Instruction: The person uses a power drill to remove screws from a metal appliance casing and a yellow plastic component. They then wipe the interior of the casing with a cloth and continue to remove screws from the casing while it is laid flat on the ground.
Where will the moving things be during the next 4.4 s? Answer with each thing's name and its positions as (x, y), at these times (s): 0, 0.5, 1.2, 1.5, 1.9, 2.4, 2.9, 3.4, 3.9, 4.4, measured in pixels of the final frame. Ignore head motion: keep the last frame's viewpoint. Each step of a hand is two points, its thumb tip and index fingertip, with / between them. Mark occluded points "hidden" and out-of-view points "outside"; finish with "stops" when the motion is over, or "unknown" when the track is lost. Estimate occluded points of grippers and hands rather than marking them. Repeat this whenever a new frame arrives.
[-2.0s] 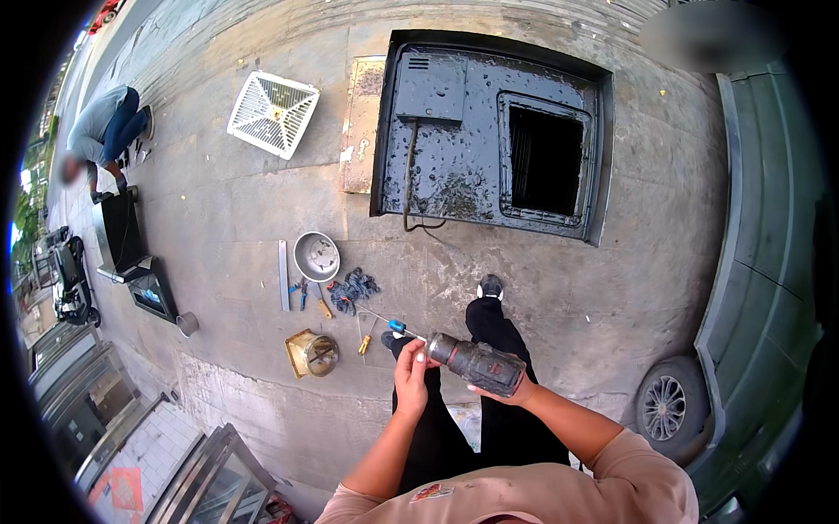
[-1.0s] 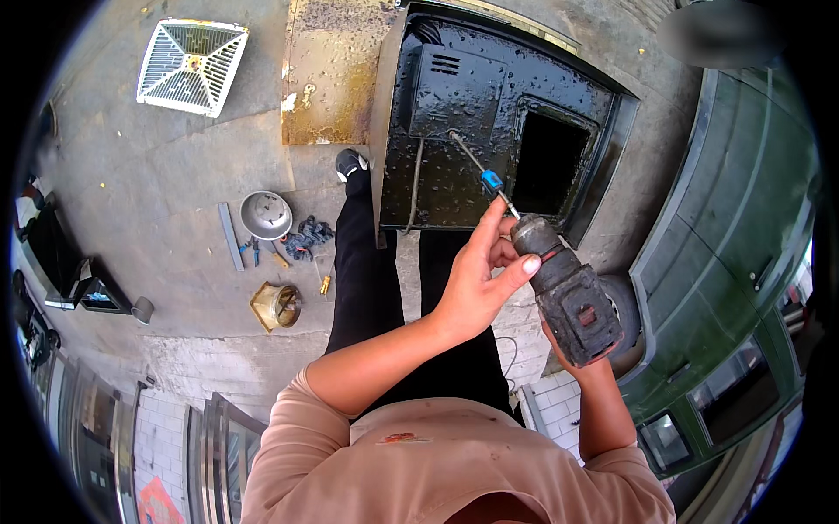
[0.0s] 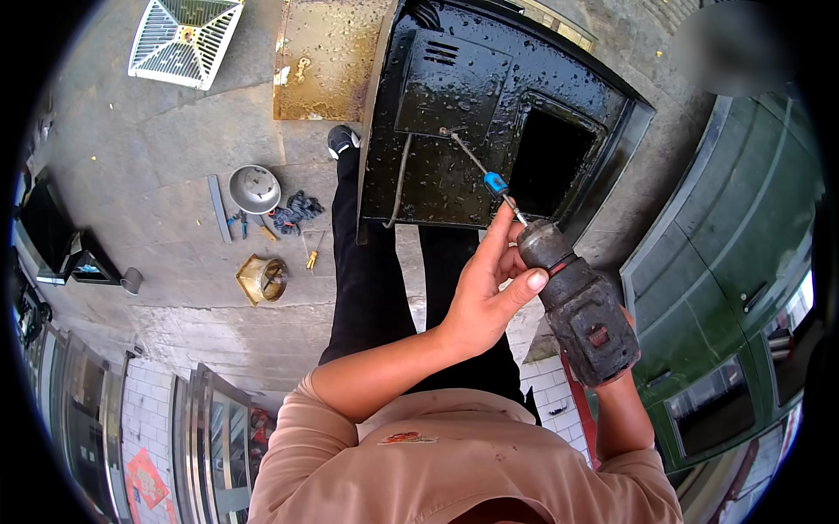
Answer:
cordless power drill with blue-collared bit: (579, 307) (577, 303) (538, 252) (547, 242) (591, 281) (558, 292) (541, 287) (556, 278) (548, 280) (547, 281)
left hand: (541, 273)/(501, 194) (537, 268)/(498, 189) (637, 407)/(622, 402) (629, 417)/(635, 396) (636, 399)/(636, 385) (613, 394)/(614, 378) (591, 391)/(601, 374) (602, 387)/(607, 370) (594, 392)/(600, 373) (590, 391)/(597, 373)
right hand: (566, 318)/(566, 302) (561, 323)/(567, 298) (574, 344)/(586, 313) (596, 337)/(600, 300) (565, 338)/(568, 304) (556, 329)/(556, 299) (554, 331)/(553, 300) (551, 331)/(549, 301) (548, 333)/(545, 302) (545, 336)/(542, 305)

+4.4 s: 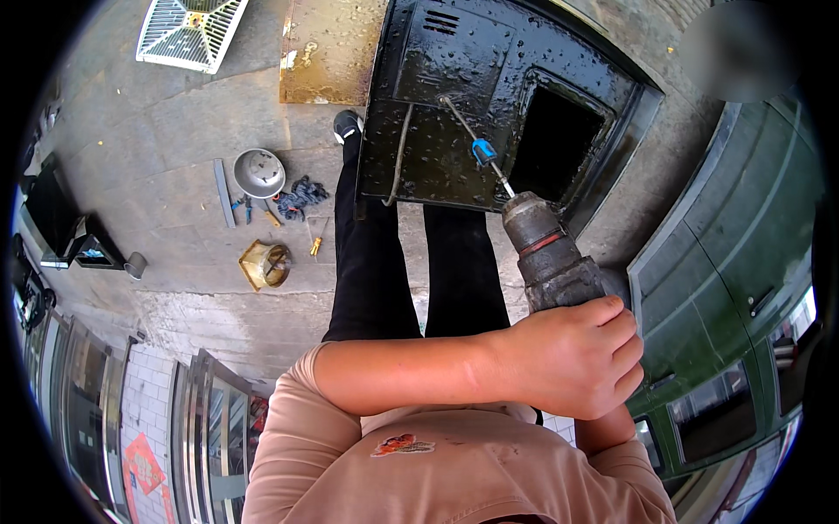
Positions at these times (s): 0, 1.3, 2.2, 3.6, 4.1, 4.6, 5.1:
cordless power drill with blue-collared bit: (551, 259) (541, 307) (513, 334) (513, 254) (500, 237) stops
left hand: (595, 380)/(604, 361) (616, 398)/(611, 387) (445, 384)/(446, 367) (525, 239)/(528, 228) (515, 240)/(524, 210) stops
right hand: (548, 320)/(546, 288) (549, 333)/(544, 300) (497, 353)/(494, 337) (502, 236)/(508, 232) (489, 213)/(496, 209) (489, 218)/(498, 213) (491, 224)/(500, 223)

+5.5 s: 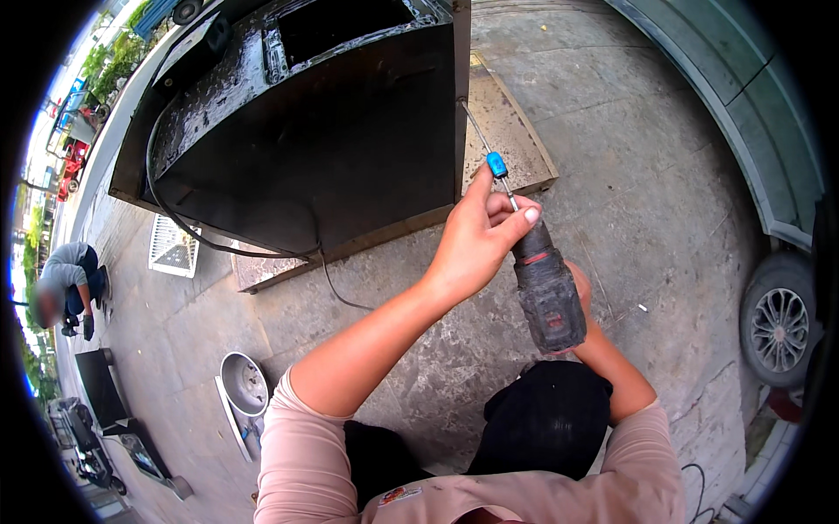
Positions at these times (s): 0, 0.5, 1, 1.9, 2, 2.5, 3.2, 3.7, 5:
cordless power drill with blue-collared bit: (545, 288) (542, 297) (563, 297) (571, 311) (531, 301) (492, 310) (491, 304) (490, 305) (405, 340)
left hand: (534, 208)/(511, 167) (478, 206)/(466, 173) (419, 203)/(432, 189) (433, 190)/(446, 193) (441, 226)/(451, 228) (467, 230)/(469, 236) (468, 225)/(471, 232) (430, 242)/(435, 253) (293, 299)/(295, 298)
right hand: (530, 288)/(536, 269) (565, 293)/(573, 267) (558, 312)/(571, 280) (563, 314)/(563, 301) (537, 311)/(539, 292) (513, 310)/(509, 292) (514, 306)/(509, 286) (513, 302)/(510, 292) (434, 330)/(407, 315)

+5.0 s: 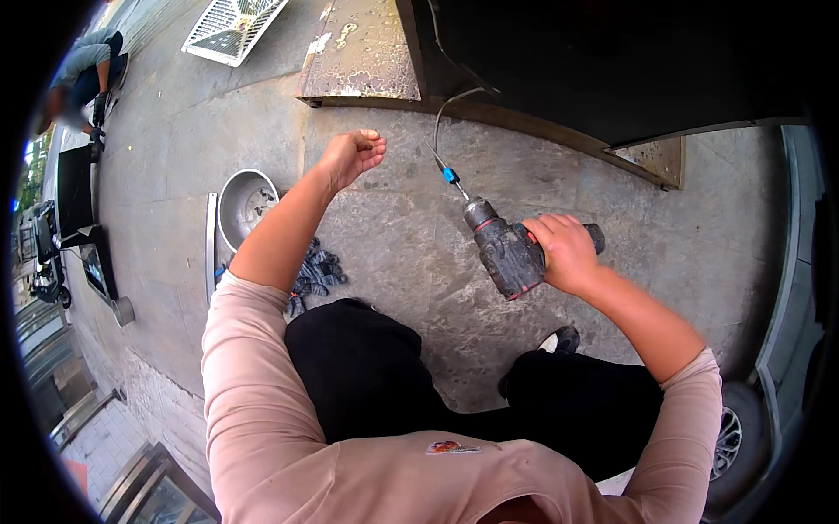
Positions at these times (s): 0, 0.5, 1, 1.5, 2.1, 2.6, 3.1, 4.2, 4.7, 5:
cordless power drill with blue-collared bit: (506, 252) (439, 234) (424, 225) (424, 222) (414, 225) (426, 233) (423, 259) (405, 240) (392, 231) (378, 236)
left hand: (373, 134)/(377, 135) (411, 120)/(418, 126) (435, 116)/(440, 120) (436, 114)/(439, 120) (409, 215)/(400, 225) (400, 160)/(404, 180) (378, 81)/(383, 97) (241, 192)/(245, 183) (215, 161)/(228, 165) (239, 132)/(258, 131)
right hand: (540, 258)/(528, 228) (462, 248)/(461, 219) (456, 237)/(451, 210) (456, 230)/(452, 209) (440, 236)/(439, 223) (457, 238)/(451, 216) (457, 258)/(446, 231) (441, 235)/(419, 214) (427, 226)/(405, 200) (407, 228)/(396, 195)

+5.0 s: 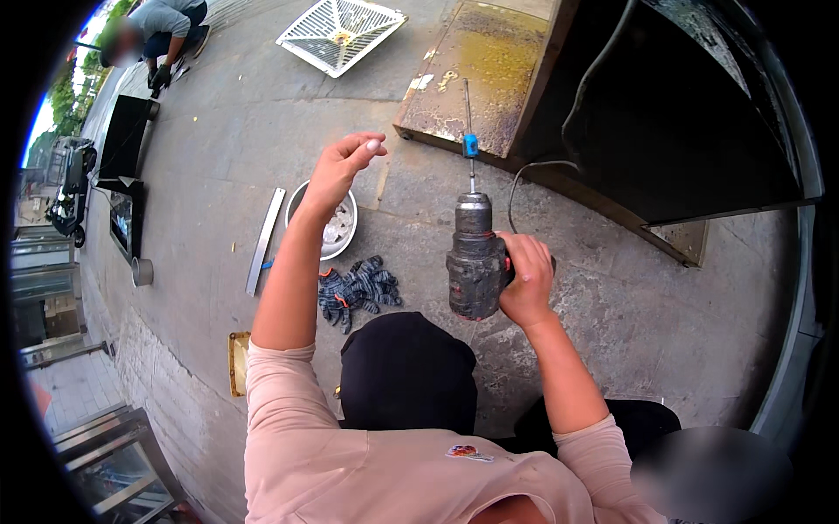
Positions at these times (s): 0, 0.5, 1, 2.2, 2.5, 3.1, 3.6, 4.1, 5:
cordless power drill with blue-collared bit: (476, 263) (494, 261) (495, 260) (484, 294) (476, 299) (487, 275) (480, 263) stops
left hand: (376, 142)/(386, 147) (551, 183)/(527, 121) (556, 172)/(529, 118) (479, 66)/(508, 87) (398, 87)/(410, 93) (382, 195)/(380, 196) (340, 198)/(330, 199) (492, 240)/(479, 215) (491, 239)/(483, 216)
right hand: (498, 263)/(501, 234) (503, 263)/(515, 234) (496, 262)/(509, 232) (492, 281)/(483, 263) (478, 293)/(469, 271) (476, 294)/(485, 257) (483, 285)/(492, 251) (504, 283)/(507, 258) (503, 276)/(505, 254)

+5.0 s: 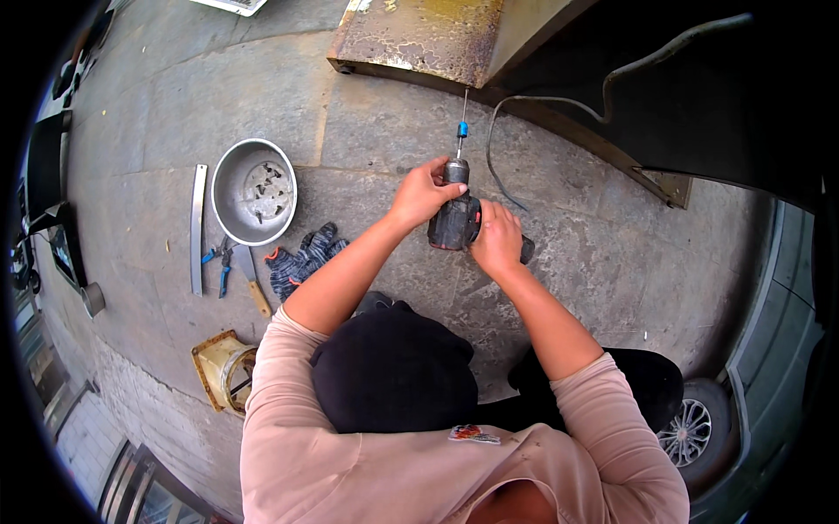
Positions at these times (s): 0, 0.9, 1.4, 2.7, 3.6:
cordless power drill with blue-collared bit: (454, 215) (442, 204) (447, 208) (433, 208) (439, 205)
left hand: (465, 189)/(448, 160) (452, 228)/(438, 213) (457, 231)/(444, 215) (435, 227)/(456, 219) (451, 220)/(460, 208)
right hand: (479, 228)/(480, 203) (463, 224)/(467, 210) (468, 227)/(472, 196) (638, 192)/(675, 139) (530, 244)/(502, 210)

